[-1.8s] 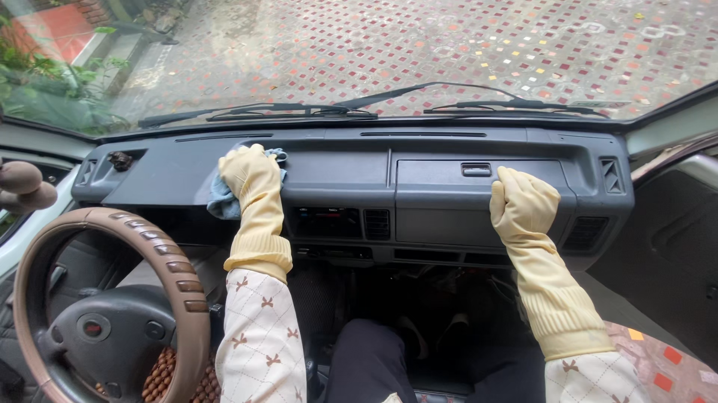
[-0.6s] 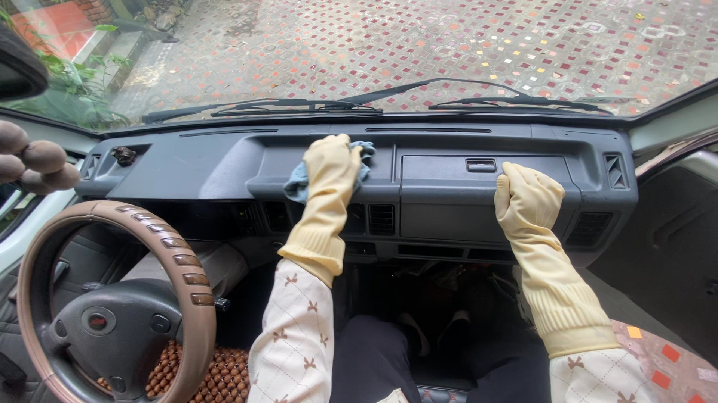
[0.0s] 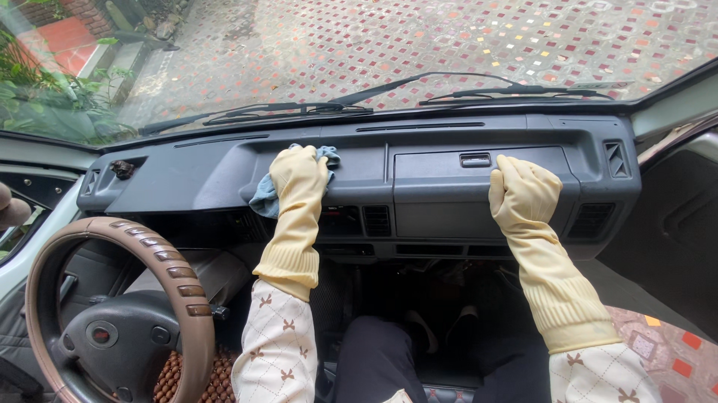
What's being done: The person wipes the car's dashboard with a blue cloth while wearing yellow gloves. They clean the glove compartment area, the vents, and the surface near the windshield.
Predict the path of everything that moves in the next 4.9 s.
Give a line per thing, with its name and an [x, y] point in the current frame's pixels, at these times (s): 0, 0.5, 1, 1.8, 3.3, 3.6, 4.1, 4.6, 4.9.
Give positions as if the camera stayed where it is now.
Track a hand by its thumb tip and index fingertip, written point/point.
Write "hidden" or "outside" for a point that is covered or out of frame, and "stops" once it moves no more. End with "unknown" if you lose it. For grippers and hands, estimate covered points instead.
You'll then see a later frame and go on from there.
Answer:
blue cloth: [292, 179] [313, 174] [260, 173] [304, 171] [305, 169] [307, 171] [319, 177] [317, 174] [308, 169]
left hand: [340, 165]/[329, 162] [351, 158]/[338, 153] [308, 156]/[291, 154] [345, 162]/[332, 152] [350, 163]/[341, 156] [348, 164]/[339, 156] [350, 174]/[349, 164] [349, 169]/[345, 158] [341, 157]/[329, 150]

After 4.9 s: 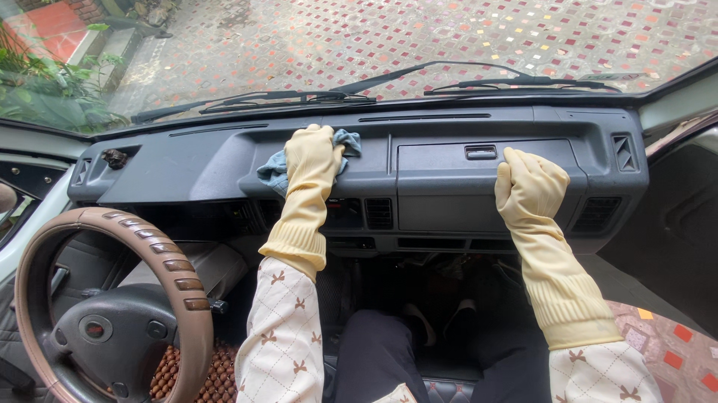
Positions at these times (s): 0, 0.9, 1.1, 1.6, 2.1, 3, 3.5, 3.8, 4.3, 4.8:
blue cloth: [307, 161] [317, 166] [318, 171] [274, 169] [279, 173] [266, 176] [371, 163] [337, 160] [284, 164] [409, 158]
left hand: [342, 149]/[330, 142] [350, 167]/[349, 156] [347, 172]/[348, 160] [302, 150]/[291, 145] [303, 151]/[291, 147] [288, 152]/[275, 148] [409, 151]/[396, 143] [376, 150]/[366, 144] [316, 142]/[305, 140] [444, 155]/[445, 136]

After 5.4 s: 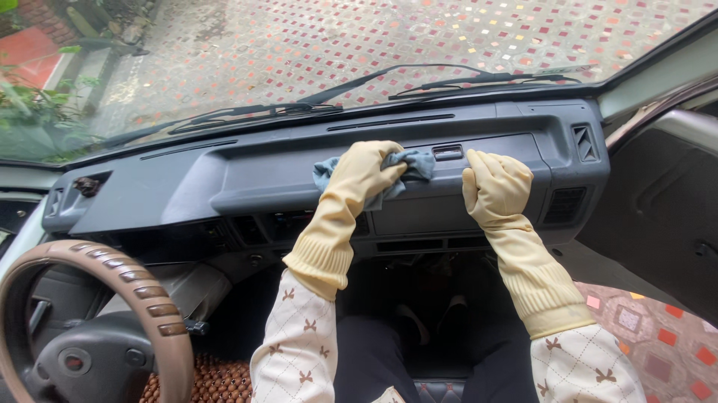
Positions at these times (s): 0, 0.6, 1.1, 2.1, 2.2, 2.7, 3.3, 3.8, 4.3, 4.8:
blue cloth: [375, 174] [364, 161] [363, 171] [355, 157] [357, 161] [353, 185] [246, 194] [345, 184] [267, 194] [236, 162]
left hand: [403, 169]/[403, 155] [392, 153]/[388, 143] [395, 164]/[387, 157] [388, 146]/[379, 139] [390, 150]/[381, 145] [387, 185]/[383, 161] [266, 173]/[247, 160] [387, 179]/[371, 153] [284, 194]/[287, 162] [258, 143]/[239, 130]
right hand: [464, 168]/[467, 151] [464, 169]/[466, 152] [464, 169]/[468, 152] [463, 169]/[467, 153] [463, 169]/[467, 153] [470, 156]/[474, 159] [472, 137]/[478, 143] [476, 138]/[479, 146] [474, 136]/[478, 142] [475, 134]/[479, 139]

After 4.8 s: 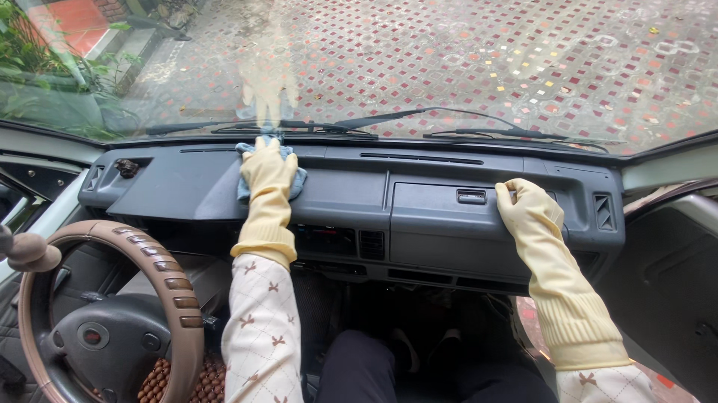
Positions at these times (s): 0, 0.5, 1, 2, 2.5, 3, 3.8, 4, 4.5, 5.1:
blue cloth: [269, 171] [368, 166] [271, 168] [286, 163] [297, 166] [417, 169] [453, 179] [432, 173] [494, 175] [466, 177]
left hand: [293, 156]/[276, 141] [400, 170]/[406, 158] [294, 162]/[293, 147] [319, 158]/[327, 152] [332, 163]/[332, 154] [453, 169]/[459, 162] [349, 189]/[347, 180] [348, 187]/[342, 173] stops
right hand: [501, 186]/[504, 190] [503, 186]/[504, 189] [501, 185]/[503, 187] [504, 185]/[506, 185] [501, 184]/[505, 183] [501, 187]/[504, 183] [480, 158]/[507, 135] [388, 168]/[419, 132] [477, 169]/[482, 141] [437, 174]/[455, 153]

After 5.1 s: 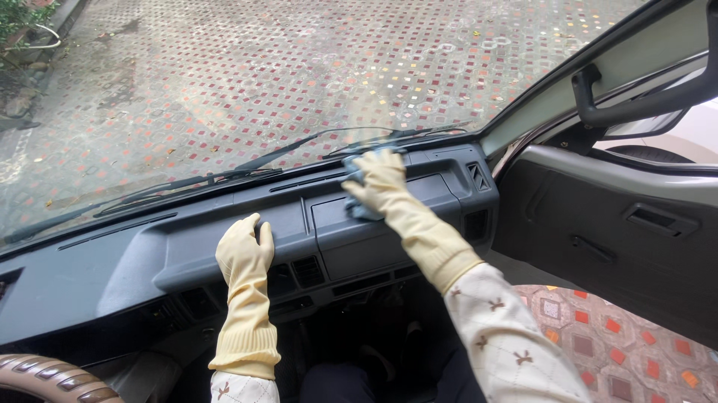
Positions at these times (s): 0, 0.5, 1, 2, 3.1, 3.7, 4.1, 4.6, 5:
blue cloth: [370, 182] [392, 178] [431, 166] [456, 162] [470, 186] [458, 167] [463, 194] [455, 176] [454, 202]
right hand: [345, 187]/[355, 165] [375, 178]/[374, 152] [418, 162]/[426, 153] [444, 159]/[439, 147] [456, 185]/[464, 160] [445, 162]/[453, 142] [447, 197]/[456, 180] [422, 181]/[437, 173] [427, 197]/[443, 192]

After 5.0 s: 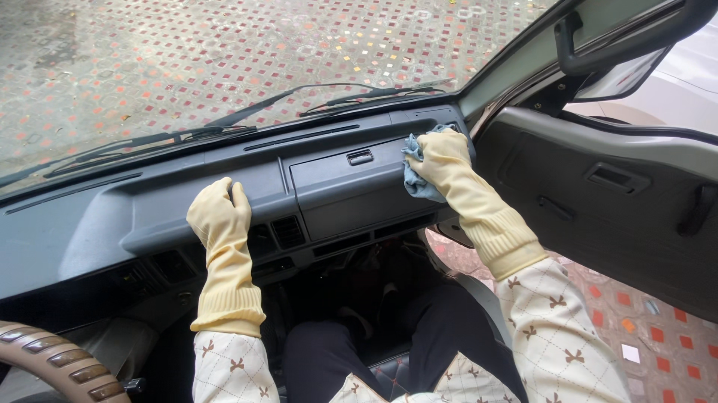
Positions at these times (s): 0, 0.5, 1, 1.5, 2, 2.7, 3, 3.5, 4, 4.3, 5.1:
blue cloth: [434, 163] [413, 143] [375, 172] [323, 195] [427, 163] [300, 198] [298, 200] [421, 176] [353, 204] [308, 222] [349, 208]
right hand: [408, 158]/[423, 154] [397, 137]/[413, 102] [355, 167]/[371, 156] [307, 199]/[314, 180] [409, 155]/[425, 148] [279, 201]/[286, 185] [296, 218]/[279, 186] [408, 178]/[407, 153] [337, 213]/[323, 196] [295, 242]/[276, 235] [336, 217]/[320, 201]

